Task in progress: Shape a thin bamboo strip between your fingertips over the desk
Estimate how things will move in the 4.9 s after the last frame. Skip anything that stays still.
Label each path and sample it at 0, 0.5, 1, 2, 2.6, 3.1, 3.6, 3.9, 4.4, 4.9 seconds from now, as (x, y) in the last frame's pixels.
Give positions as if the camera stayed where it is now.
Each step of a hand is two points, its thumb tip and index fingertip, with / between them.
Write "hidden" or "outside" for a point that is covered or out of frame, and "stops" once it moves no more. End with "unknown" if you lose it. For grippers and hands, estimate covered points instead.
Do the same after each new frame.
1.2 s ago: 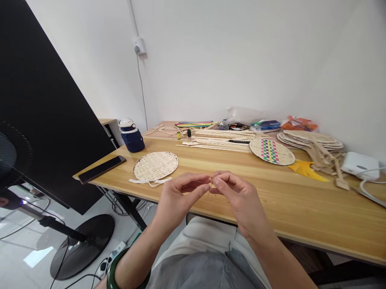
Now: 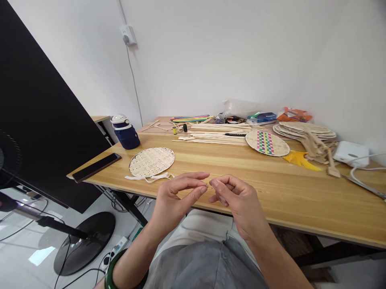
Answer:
left hand: (207, 187)/(210, 189) (205, 187)/(210, 189) (204, 187)/(209, 189) (206, 179)/(207, 181) (207, 181)/(209, 179) (209, 182)/(210, 180) (207, 183)/(209, 181) stops

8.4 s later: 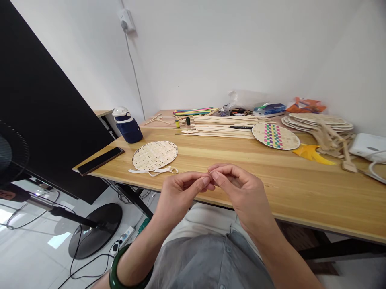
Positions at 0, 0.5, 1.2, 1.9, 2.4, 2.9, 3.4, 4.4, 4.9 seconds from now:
left hand: (212, 179)/(216, 178) (209, 175)/(211, 175) (206, 173)/(210, 171) (208, 175)/(211, 173) stops

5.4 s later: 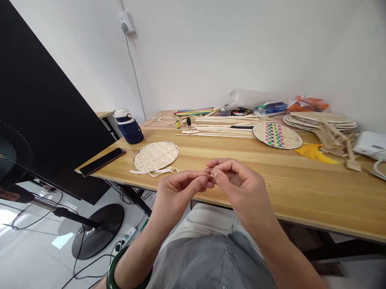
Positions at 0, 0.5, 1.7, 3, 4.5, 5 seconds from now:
thin bamboo strip: (210, 173) (210, 173) (210, 174) (209, 126) (202, 85) (205, 87)
left hand: (208, 178)/(212, 176) (209, 179)/(212, 177) (209, 177)/(212, 176) (205, 129)/(207, 129) (205, 97)/(211, 93) (206, 96)/(214, 95)
right hand: (213, 170)/(212, 177) (212, 170)/(212, 177) (212, 171)/(214, 178) (217, 119)/(217, 129) (215, 70)/(211, 93) (214, 74)/(212, 92)

